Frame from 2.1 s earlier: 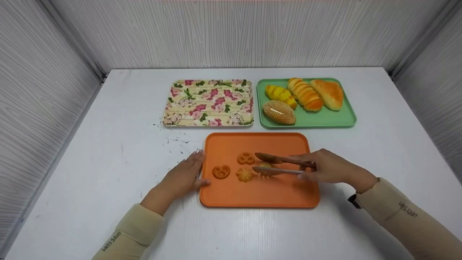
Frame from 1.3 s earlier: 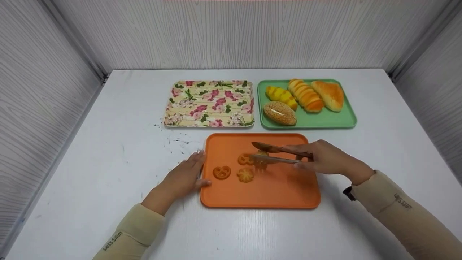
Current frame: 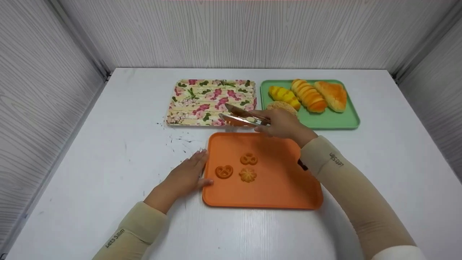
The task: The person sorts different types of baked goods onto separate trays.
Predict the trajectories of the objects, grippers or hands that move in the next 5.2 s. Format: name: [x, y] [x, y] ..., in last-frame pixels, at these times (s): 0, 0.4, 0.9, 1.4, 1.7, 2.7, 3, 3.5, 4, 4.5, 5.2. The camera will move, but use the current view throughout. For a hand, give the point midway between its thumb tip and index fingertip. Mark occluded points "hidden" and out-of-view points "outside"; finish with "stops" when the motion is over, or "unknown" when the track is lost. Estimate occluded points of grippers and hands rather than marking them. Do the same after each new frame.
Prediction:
metal tongs: [247, 118] [238, 115] [231, 116] [231, 117] [233, 115] [246, 131] [253, 140] [263, 152] [267, 156] stops
round yellow cookie: [230, 115] [223, 113] [218, 115] stops
right hand: [248, 117] [237, 114] [231, 114] [231, 115] [234, 113] [246, 128] [252, 138] [263, 149] [268, 155] stops

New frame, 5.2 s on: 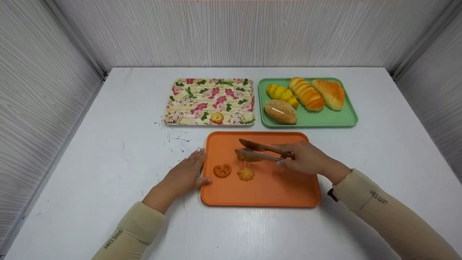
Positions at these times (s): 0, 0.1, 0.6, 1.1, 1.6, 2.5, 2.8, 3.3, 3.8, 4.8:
metal tongs: [267, 152] [266, 150] [259, 131] [254, 118] [249, 116] [246, 115] [248, 118] [253, 135] [258, 160] [266, 173]
pretzel-shaped cookie: [246, 152] [245, 149] [238, 128] [238, 115] [235, 114] stops
right hand: [268, 151] [267, 149] [259, 131] [253, 118] [249, 115] [248, 115] [250, 117] [254, 133] [260, 158] [269, 172]

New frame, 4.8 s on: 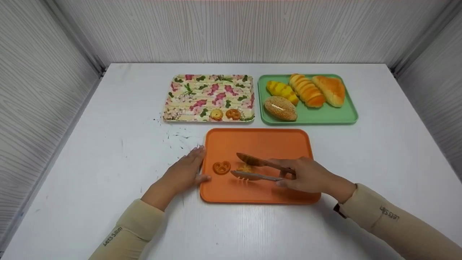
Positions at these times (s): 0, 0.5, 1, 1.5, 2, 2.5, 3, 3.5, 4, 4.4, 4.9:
metal tongs: [266, 170] [265, 169] [264, 158] [256, 131] [244, 111] [235, 105] [237, 104] [237, 105] [239, 102] [239, 99] [243, 110]
flower-shaped cookie: [245, 170] [245, 169] [243, 158] [235, 127] [228, 105] [222, 102] [225, 104] stops
right hand: [268, 169] [269, 168] [267, 158] [258, 131] [245, 112] [236, 104] [235, 102] [235, 102] [237, 99] [240, 98] [245, 109]

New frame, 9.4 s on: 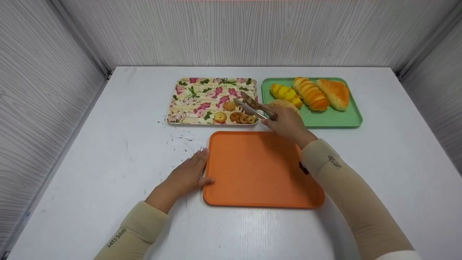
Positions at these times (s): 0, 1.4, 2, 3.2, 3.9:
metal tongs: [257, 109] [273, 99] [300, 98] [343, 137] [346, 151]
right hand: [257, 109] [271, 101] [299, 99] [339, 132] [345, 148]

